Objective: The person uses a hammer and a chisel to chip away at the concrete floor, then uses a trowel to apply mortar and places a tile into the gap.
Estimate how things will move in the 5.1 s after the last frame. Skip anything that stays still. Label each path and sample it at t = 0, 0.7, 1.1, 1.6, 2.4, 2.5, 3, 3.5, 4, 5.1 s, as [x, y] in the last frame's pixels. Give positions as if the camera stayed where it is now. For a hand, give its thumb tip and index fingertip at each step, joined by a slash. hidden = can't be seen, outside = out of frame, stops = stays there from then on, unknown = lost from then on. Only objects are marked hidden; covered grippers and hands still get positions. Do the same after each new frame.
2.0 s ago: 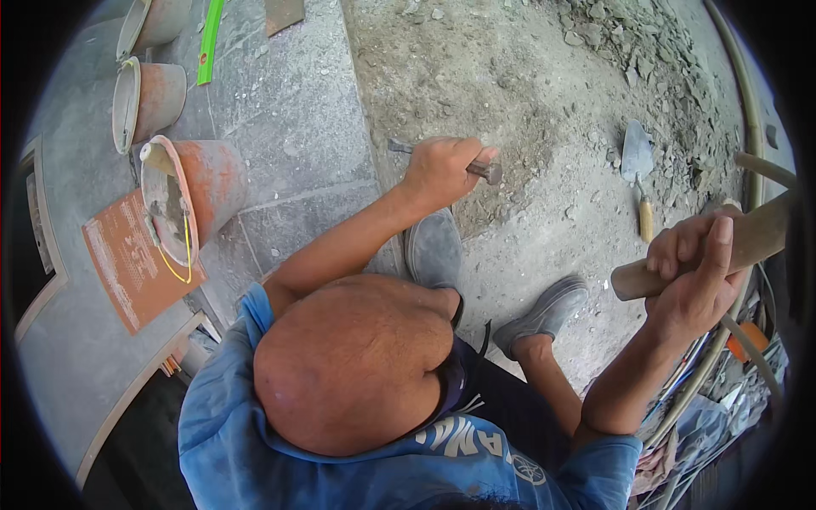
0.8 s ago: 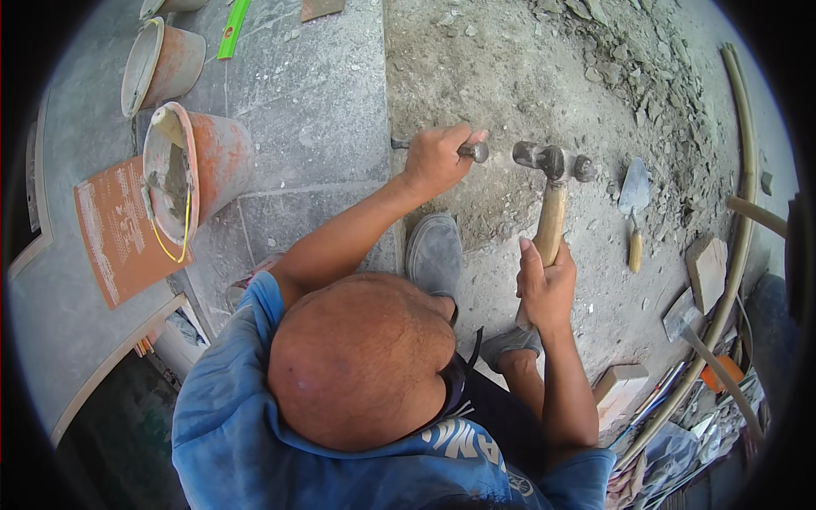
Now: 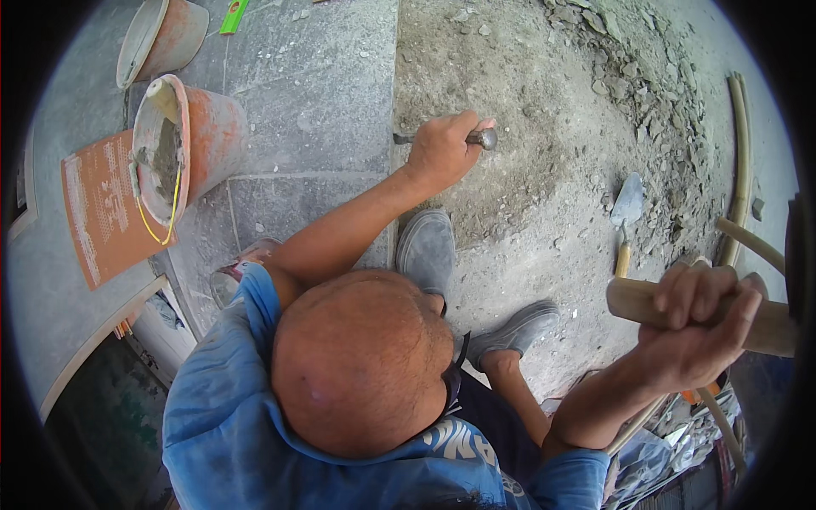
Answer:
ball-peen hammer with wooden handle: [765, 326] [517, 227] [705, 331] [705, 248] [638, 327] [511, 213] [507, 215] [636, 232] [671, 245] [667, 266]
steel chisel: [446, 138] [446, 144] [455, 152] [442, 145] [448, 138] [441, 139] [438, 144] [450, 177] [454, 144] [446, 128]
left hand: [489, 128]/[466, 135] [491, 131]/[470, 139] [499, 149]/[473, 155] [487, 146]/[462, 151] [493, 137]/[467, 142] [490, 136]/[463, 140] [480, 143]/[455, 148] [489, 185]/[461, 191] [499, 152]/[477, 155] [487, 130]/[463, 134]
right hand: [754, 296]/[734, 283] [506, 243]/[512, 253] unknown

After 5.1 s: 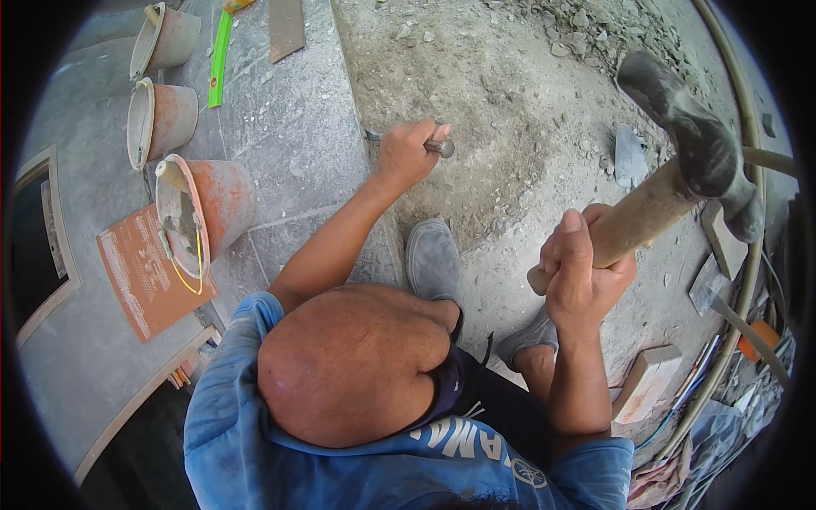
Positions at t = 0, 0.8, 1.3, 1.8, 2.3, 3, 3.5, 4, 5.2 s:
ball-peen hammer with wooden handle: [650, 208] [496, 162] [487, 170] [484, 172] [649, 138] [595, 149] [622, 175] [573, 221] [519, 198]
steel chisel: [411, 142] [408, 123] [409, 121] [407, 127] [409, 125] [429, 150] [425, 149] [422, 146] [415, 139]
left hand: [450, 131]/[428, 143] [443, 105]/[425, 117] [447, 106]/[429, 114] [443, 117]/[427, 122] [448, 113]/[428, 121] [473, 141]/[454, 147] [474, 142]/[452, 147] [473, 139]/[452, 143] [461, 136]/[441, 140]
right hand: [569, 215]/[567, 227] [483, 193]/[492, 206] [473, 192]/[481, 202] [476, 191]/[480, 202] [585, 146]/[586, 162] [548, 174]/[552, 189] [571, 191]/[573, 204] [515, 228]/[516, 242] [488, 226]/[493, 237]

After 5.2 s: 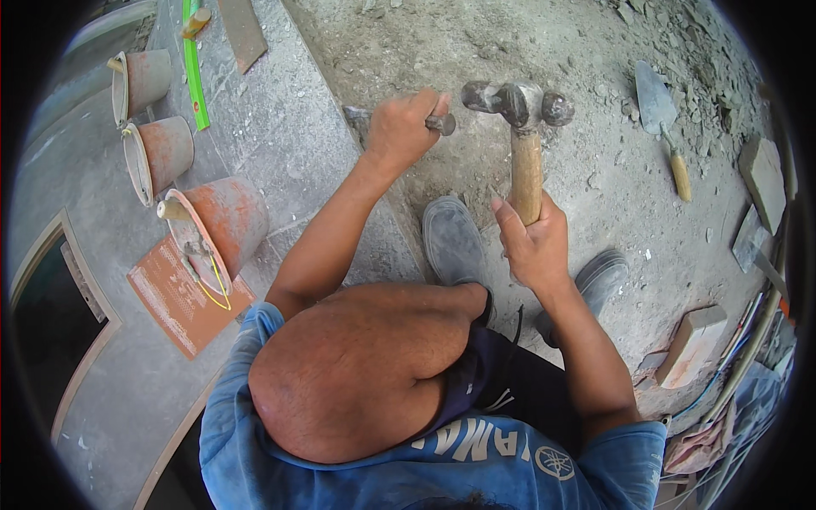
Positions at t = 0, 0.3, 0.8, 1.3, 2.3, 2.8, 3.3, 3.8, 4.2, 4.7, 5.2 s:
ball-peen hammer with wooden handle: [527, 168] [604, 143] [532, 158] [565, 149] [574, 154] stops
steel chisel: [402, 119] [405, 113] [388, 112] [401, 121] [501, 157] [494, 146] stops
pointed trowel with wooden handle: [659, 117] [659, 117] [659, 117] [659, 117] [659, 113] [575, 86] [388, 76] [370, 77] [419, 49] [401, 83] [402, 78]
left hand: [450, 105]/[430, 114] [456, 96]/[432, 109] [431, 94]/[412, 108] [444, 105]/[422, 121] [505, 200]/[509, 187] [292, 52]/[273, 41] [294, 45]/[270, 34] [298, 42]/[277, 32] [291, 45]/[270, 35] unknown
right hand: [495, 205]/[504, 216] [544, 176]/[550, 189] [494, 196]/[501, 206] [515, 187]/[527, 196] [667, 163]/[680, 151] [584, 180]/[587, 162] [380, 176]/[391, 162] [363, 181]/[376, 173] [406, 155]/[416, 142] [447, 169]/[436, 151] [456, 158]/[443, 147]

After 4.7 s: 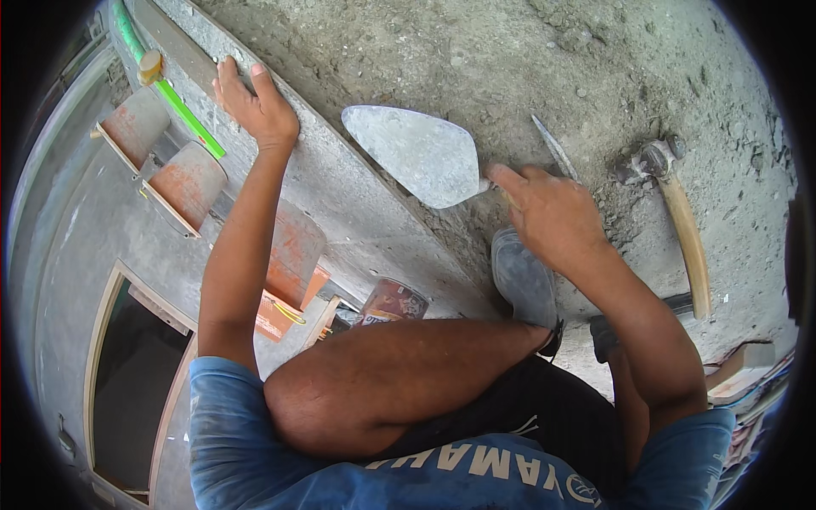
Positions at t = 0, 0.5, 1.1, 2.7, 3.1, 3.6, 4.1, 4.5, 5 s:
pointed trowel with wooden handle: [427, 159] [427, 179] [427, 123] [377, 119] [406, 97] [397, 126] [377, 143] [415, 94] [417, 48]
right hand: [516, 206]/[500, 178] [527, 206]/[509, 189] [472, 195]/[486, 165] [436, 167]/[450, 144] [440, 184]/[454, 163] [449, 197]/[460, 174] [441, 192]/[451, 165] [440, 173]/[453, 150] [413, 146]/[427, 121]

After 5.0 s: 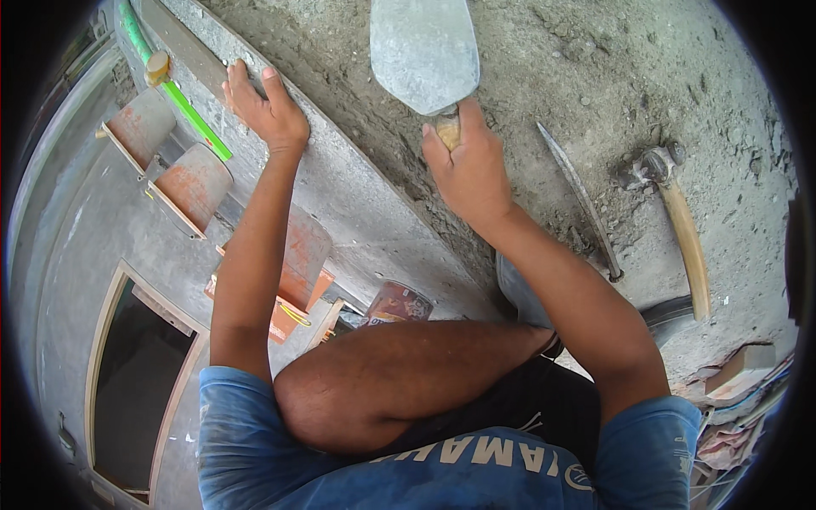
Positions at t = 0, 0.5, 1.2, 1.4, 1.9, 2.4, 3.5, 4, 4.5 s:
pointed trowel with wooden handle: [427, 61] [375, 64] [349, 119] [370, 122] [376, 131] [350, 128] [329, 113] [360, 122] [380, 149]
right hand: [421, 155]/[434, 130] [412, 149]/[424, 126] [419, 154]/[432, 136] [424, 168]/[437, 148] [425, 172]/[436, 152] [414, 179]/[424, 159] [394, 158]/[406, 135] [411, 165]/[423, 146] [439, 192]/[448, 171]

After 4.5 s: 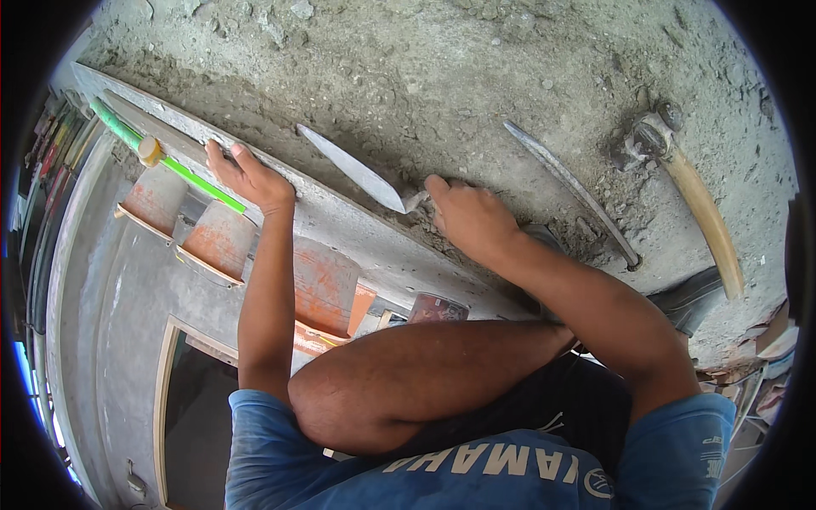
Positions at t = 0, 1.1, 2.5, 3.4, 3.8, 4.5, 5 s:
pointed trowel with wooden handle: [366, 180] [371, 183] [364, 84] [363, 69] outside [446, 123] outside
right hand: [434, 207]/[439, 184] [444, 200]/[449, 177] [429, 111]/[446, 71] [435, 98]/[478, 74] [530, 71]/[576, 55] [509, 167]/[540, 146] [569, 19]/[618, 6]

